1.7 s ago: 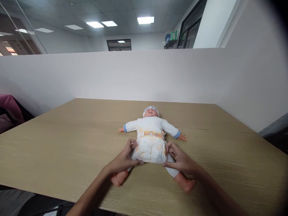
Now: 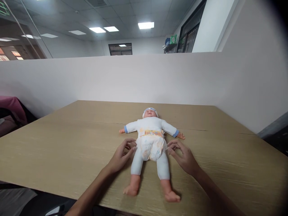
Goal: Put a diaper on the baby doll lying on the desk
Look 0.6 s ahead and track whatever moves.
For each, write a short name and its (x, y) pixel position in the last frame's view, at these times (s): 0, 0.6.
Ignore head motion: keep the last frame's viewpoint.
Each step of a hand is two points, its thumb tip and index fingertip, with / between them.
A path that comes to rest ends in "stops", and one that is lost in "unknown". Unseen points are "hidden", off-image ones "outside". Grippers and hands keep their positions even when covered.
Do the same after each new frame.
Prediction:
left hand: (135, 147)/(136, 141) (146, 131)/(144, 130)
right hand: (168, 148)/(168, 147) (159, 134)/(160, 134)

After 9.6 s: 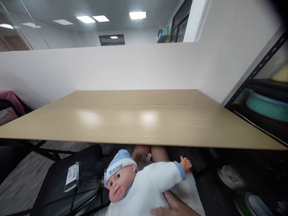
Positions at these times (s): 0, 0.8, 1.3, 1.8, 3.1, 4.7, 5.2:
baby doll in white outfit: hidden (156, 142) (152, 121) (148, 110) (146, 99) stops
white disposable diaper: (187, 192) (187, 192) (187, 192) (187, 192) (187, 192) (187, 192) (149, 179)

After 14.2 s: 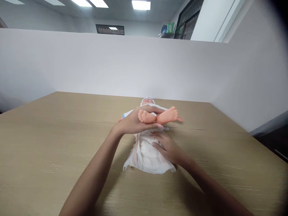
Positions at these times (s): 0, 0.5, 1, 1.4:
baby doll in white outfit: (148, 115) (155, 120) (153, 125) (149, 123)
left hand: (163, 128)/(167, 115) (167, 143)/(171, 130) (159, 163)/(169, 152) (129, 162)/(137, 153)
right hand: (155, 144)/(149, 139) (177, 152)/(171, 148) (165, 154)/(162, 139) (173, 152)/(166, 153)

